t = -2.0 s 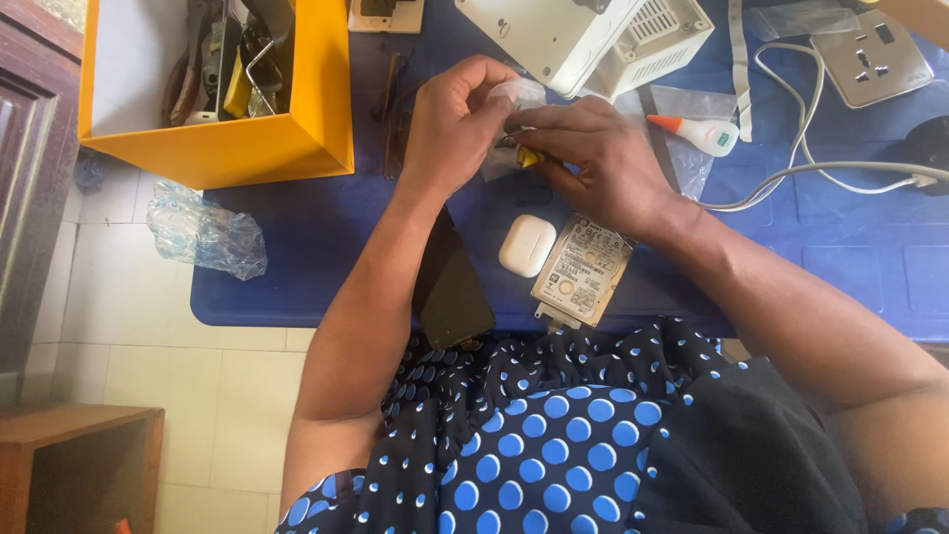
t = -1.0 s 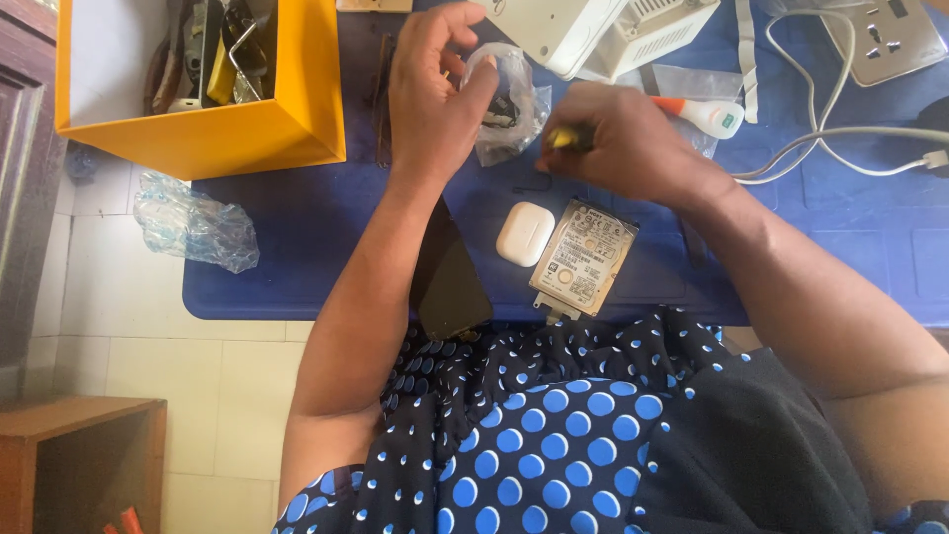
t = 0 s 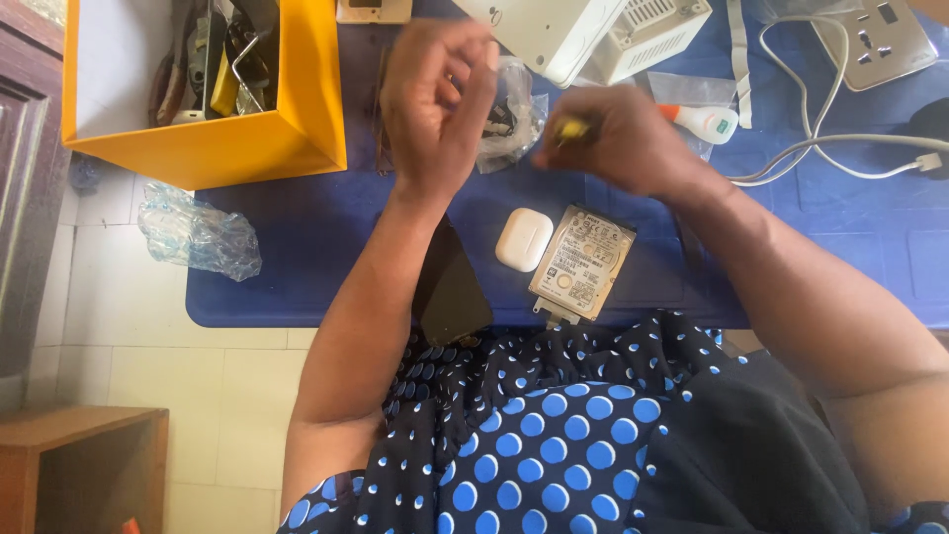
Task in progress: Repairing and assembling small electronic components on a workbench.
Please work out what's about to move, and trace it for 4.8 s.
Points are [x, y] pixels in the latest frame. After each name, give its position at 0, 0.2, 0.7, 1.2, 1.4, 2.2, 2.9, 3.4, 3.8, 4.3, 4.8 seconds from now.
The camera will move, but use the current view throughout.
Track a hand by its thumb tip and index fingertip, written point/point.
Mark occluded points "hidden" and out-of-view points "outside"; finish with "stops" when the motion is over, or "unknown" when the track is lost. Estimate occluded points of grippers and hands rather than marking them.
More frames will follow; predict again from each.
small circuit board with yellow transformer: [575, 129] [613, 95] [618, 87] [624, 85] [619, 91] [583, 106] [591, 90] [575, 102] [593, 88] [604, 115] [595, 132]
short bent black wire: hidden hidden hidden hidden hidden hidden hidden hidden [548, 77] [557, 94] [538, 88]
left hand: [489, 56]/[489, 40] [537, 94]/[534, 100] [554, 98]/[544, 117] [562, 120]/[551, 139] [554, 112]/[552, 132] [561, 102]/[551, 113] [558, 97]/[550, 113] [552, 90]/[542, 104] [542, 91]/[532, 111] [544, 102]/[532, 115] [509, 63]/[502, 66]
right hand: [540, 164]/[548, 148] [562, 106]/[583, 98] [571, 92]/[587, 87] [612, 48]/[597, 66] [653, 27]/[585, 73] [572, 89]/[580, 65] [608, 48]/[587, 48] [601, 99]/[554, 59] [612, 81]/[582, 40] [599, 70]/[584, 73] [576, 90]/[576, 87]

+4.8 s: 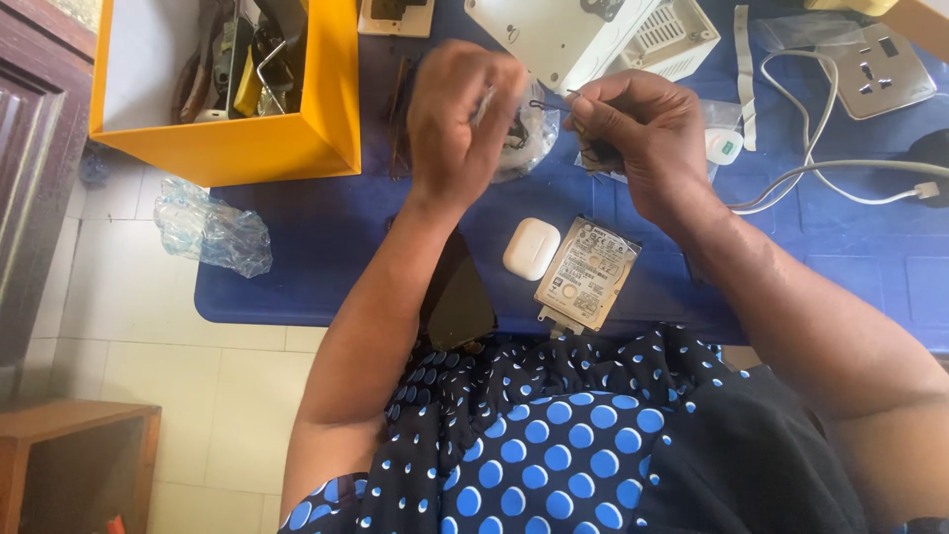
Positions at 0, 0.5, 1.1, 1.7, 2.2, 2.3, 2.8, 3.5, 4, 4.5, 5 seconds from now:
small clear plastic bag of parts: [525, 131] [524, 130] [523, 129] [527, 122] [531, 124] [532, 126] [535, 130] [536, 129] [541, 128] [541, 122] [551, 143]
small circuit board with yellow transformer: [599, 148] [603, 137] [608, 144] [612, 150] [613, 149] [611, 153] [595, 181] [588, 210] [549, 235] [563, 195] [616, 181]
white earbud charging case: [531, 248] [531, 248] [531, 248] [531, 248] [531, 248] [531, 248] [531, 248] [531, 248] [528, 252] [533, 219] [589, 131]
left hand: [520, 80]/[513, 83] [523, 97]/[522, 86] [529, 100]/[530, 88] [505, 95]/[516, 59] [510, 101]/[522, 65] [512, 100]/[524, 66] [514, 104]/[529, 74] [520, 103]/[524, 77] [520, 102]/[530, 77] [519, 96]/[518, 71] [608, 175]/[578, 82]
right hand: [582, 108]/[582, 106] [558, 131]/[557, 118] [547, 144]/[537, 132] [602, 169]/[586, 160] [603, 165]/[580, 151] [599, 170]/[577, 154] [574, 210]/[566, 192] [582, 254]/[560, 209] [543, 281]/[519, 231] [538, 246]/[535, 204] [622, 98]/[568, 96]

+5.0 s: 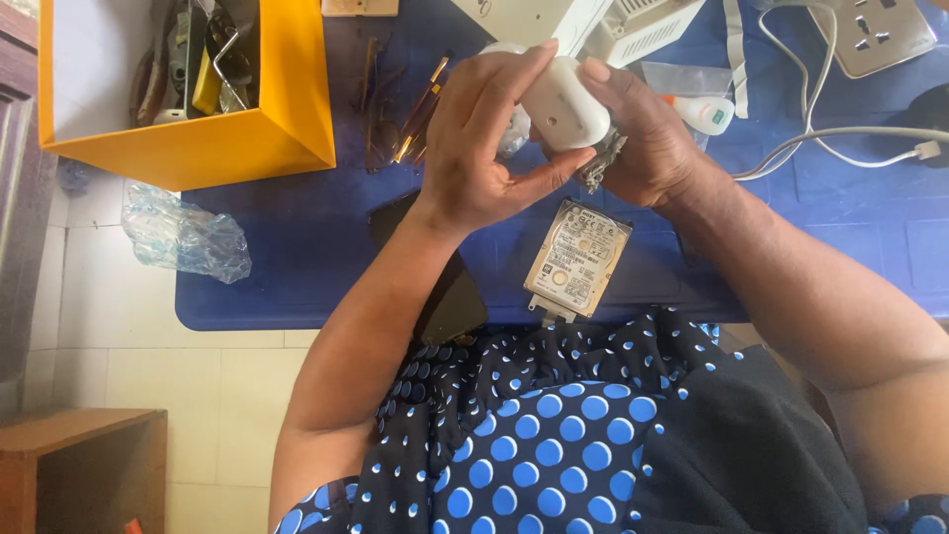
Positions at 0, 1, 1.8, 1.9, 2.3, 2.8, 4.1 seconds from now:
small circuit board with yellow transformer: [601, 156] [600, 112] [622, 99] [626, 94] [614, 103] [617, 100] [606, 121]
white earbud charging case: [564, 104] [549, 93] [542, 111] [541, 119] [537, 121] [530, 113] [524, 93]
left hand: [590, 150]/[548, 51] [574, 135]/[530, 42] [549, 163]/[549, 92] [541, 169]/[552, 99] [501, 146]/[556, 110] [485, 119]/[552, 131] [484, 103]/[542, 105]
right hand: [599, 65]/[545, 68] [570, 89]/[561, 79] [578, 110]/[581, 97] [574, 107]/[587, 90] [569, 101]/[569, 95] [572, 100]/[573, 98] [547, 117]/[561, 102]

